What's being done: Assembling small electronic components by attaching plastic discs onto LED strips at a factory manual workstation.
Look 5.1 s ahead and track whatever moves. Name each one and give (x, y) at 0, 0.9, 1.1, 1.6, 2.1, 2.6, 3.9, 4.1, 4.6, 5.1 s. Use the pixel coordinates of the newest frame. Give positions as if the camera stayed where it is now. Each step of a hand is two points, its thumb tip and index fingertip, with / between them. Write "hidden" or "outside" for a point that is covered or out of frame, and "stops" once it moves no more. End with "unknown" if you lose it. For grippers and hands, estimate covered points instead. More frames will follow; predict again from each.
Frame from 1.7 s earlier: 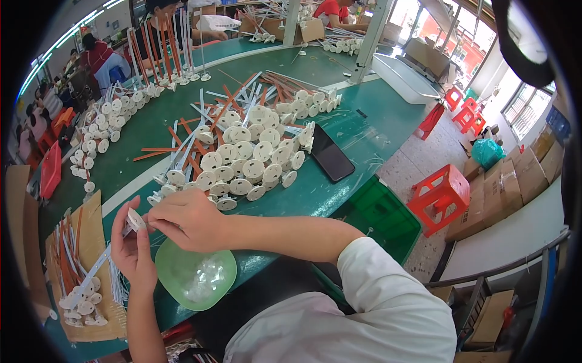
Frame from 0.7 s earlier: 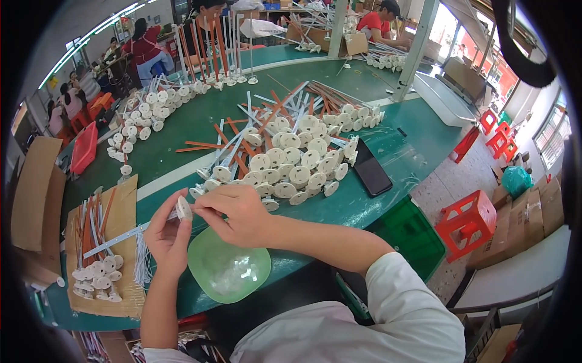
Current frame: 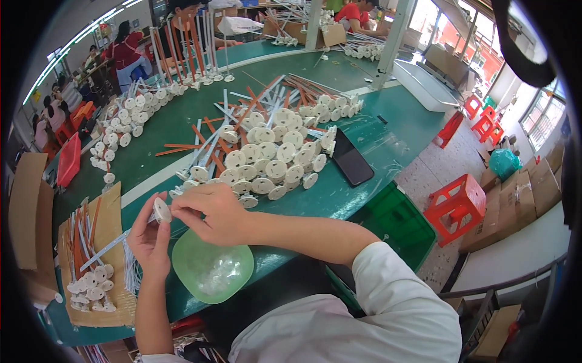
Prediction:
LED strip with white disc base: (119, 239) (122, 239) (118, 236) (119, 239) (124, 241) (128, 236) (115, 215) (110, 240) (71, 271) (72, 254)
left hand: (166, 222)/(153, 193) (176, 224)/(161, 196) (179, 225)/(165, 196) (178, 225)/(162, 195) (184, 226)/(167, 196) (176, 217)/(160, 188) (179, 218)/(172, 192) (139, 240)/(140, 223) (79, 284)/(71, 261) (75, 267)/(68, 250)
right hand: (182, 214)/(180, 211) (185, 216)/(179, 211) (185, 213)/(180, 209) (184, 212)/(183, 208) (186, 212)/(183, 210) (181, 209)/(176, 206) (187, 208)/(183, 208) (185, 209)/(182, 204) (185, 228)/(180, 227) (186, 235)/(183, 235)

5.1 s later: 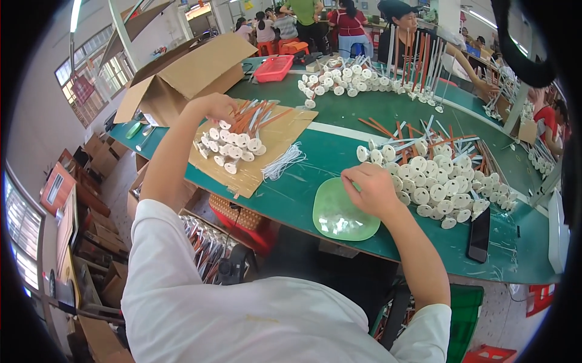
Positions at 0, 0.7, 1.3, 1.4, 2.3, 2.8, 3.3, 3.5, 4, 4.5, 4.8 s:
LED strip with white disc base: hidden (404, 141) (408, 141) (408, 140) (342, 87) (343, 109) (342, 112) (346, 120) (343, 113) stops
left hand: (232, 125)/(235, 113) (305, 134)/(307, 120) (390, 171)/(396, 160) (389, 169)/(395, 159) (350, 127)/(353, 111) (356, 176)/(370, 156) (358, 182)/(369, 162) (359, 185)/(368, 166) (359, 180)/(367, 161) (361, 174)/(372, 153) (360, 173)/(371, 151)
right hand: (348, 178)/(347, 176) (348, 181)/(345, 178) (346, 188)/(343, 183) (347, 187)/(344, 181) (366, 169)/(364, 164) (360, 170)/(367, 158) (362, 172)/(364, 161) (362, 175)/(364, 165) (361, 171)/(364, 163) (370, 170)/(372, 161) (370, 168)/(371, 158)

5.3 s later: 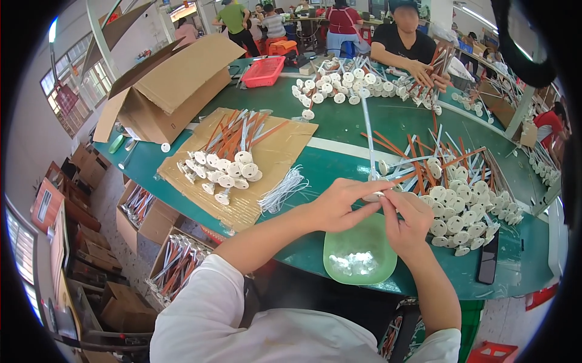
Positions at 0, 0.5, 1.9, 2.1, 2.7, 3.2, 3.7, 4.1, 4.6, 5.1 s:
LED strip with white disc base: (370, 143) (309, 140) (302, 156) (305, 157) (308, 162) (309, 160) (321, 160) (320, 167) (320, 169) (320, 175)
left hand: (377, 206)/(394, 183) (368, 179)/(377, 159) (373, 191)/(381, 171) (371, 193)/(384, 169) (372, 194)/(380, 170) (371, 196)/(380, 174) (371, 198)/(384, 176) (375, 198)/(386, 171) (376, 199)/(385, 172) (378, 203)/(385, 174)
right hand: (387, 198)/(388, 192) (356, 246)/(357, 225) (370, 214)/(368, 208) (383, 197)/(381, 192) (386, 194)/(387, 189) (385, 198)/(384, 191) (383, 201)/(383, 196) (391, 195)/(390, 191) stops

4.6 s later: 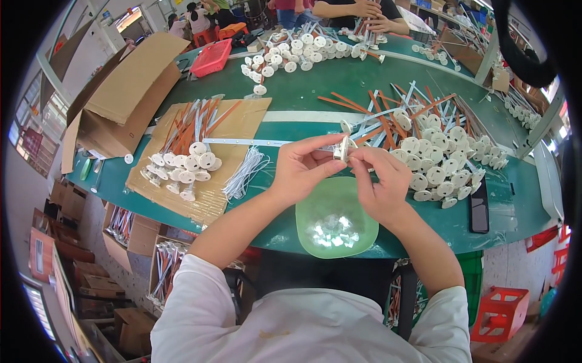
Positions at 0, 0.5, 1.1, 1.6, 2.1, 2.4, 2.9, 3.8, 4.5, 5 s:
LED strip with white disc base: (273, 143) (274, 150) (230, 86) (168, 134) (167, 131) (167, 131) (167, 131) hidden hidden hidden
LED strip with white disc base: hidden hidden hidden (266, 120) (267, 111) (264, 112) (216, 166) hidden hidden hidden
orange-backed LED strip with white disc base: hidden hidden hidden hidden hidden hidden hidden hidden (416, 105) (372, 104)
left hand: (341, 163)/(345, 133) (344, 168)/(346, 135) (279, 125)/(284, 113) (157, 140)/(159, 133) (267, 114)/(260, 106) (262, 118)/(269, 110) (223, 168)/(222, 161) (358, 117)/(357, 110) (402, 123)/(408, 120) (340, 154)/(349, 138)
right hand: (357, 159)/(355, 154) (358, 159)/(355, 156) (344, 163)/(344, 153) (340, 172)/(338, 165) (337, 176)/(337, 171) (339, 177)/(340, 171) (335, 178)/(336, 173) (331, 183)/(331, 180) (333, 185)/(332, 181) (357, 154)/(365, 148)

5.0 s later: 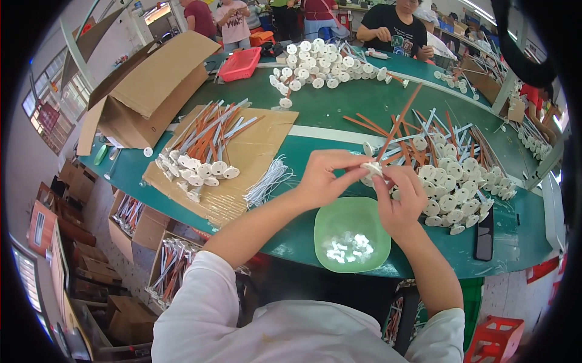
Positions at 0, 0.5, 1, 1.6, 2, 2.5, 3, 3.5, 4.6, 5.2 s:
orange-backed LED strip with white disc base: (396, 129) (380, 109) (361, 113) (344, 117) (317, 114) (300, 138) (302, 139) (308, 142) (309, 150) (311, 149)
left hand: (361, 173)/(372, 159) (363, 183)/(367, 144) (359, 187)/(374, 169) (351, 188)/(367, 170) (349, 155)/(353, 133) (356, 171)/(364, 147) (345, 157)/(354, 139) (343, 150)/(355, 135) (358, 177)/(366, 154) (356, 171)/(363, 151)
right hand: (377, 175)/(386, 170) (374, 187)/(369, 180) (373, 187)/(371, 181) (373, 188)/(365, 182) (360, 207)/(360, 191) (348, 246)/(340, 241) (347, 238)/(345, 229) (358, 192)/(349, 200) (373, 177)/(370, 170) (370, 181)/(366, 171)

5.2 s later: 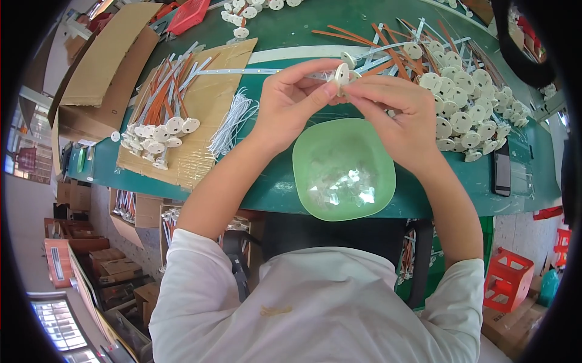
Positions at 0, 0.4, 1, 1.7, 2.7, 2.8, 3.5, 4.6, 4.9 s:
orange-backed LED strip with white disc base: (266, 72) (265, 73) (267, 86) (139, 70) (157, 91) hidden hidden hidden hidden
LED strip with white disc base: hidden hidden hidden hidden hidden hidden (369, 51) (328, 16) (307, 25)
left hand: (333, 87)/(339, 62) (333, 93)/(340, 63) (345, 102)/(345, 74) (161, 106)/(166, 99) (144, 119)/(159, 93) (169, 95)/(184, 74) (361, 49)/(360, 35) (338, 73)/(353, 71) (336, 82)/(349, 66)
right hand: (356, 98)/(347, 86) (359, 93)/(354, 82) (361, 97)/(361, 93) (346, 100)/(347, 90) (337, 125)/(339, 119) (327, 125)/(327, 120) (323, 131)/(327, 127) (354, 96)/(353, 76) (357, 92)/(355, 76)

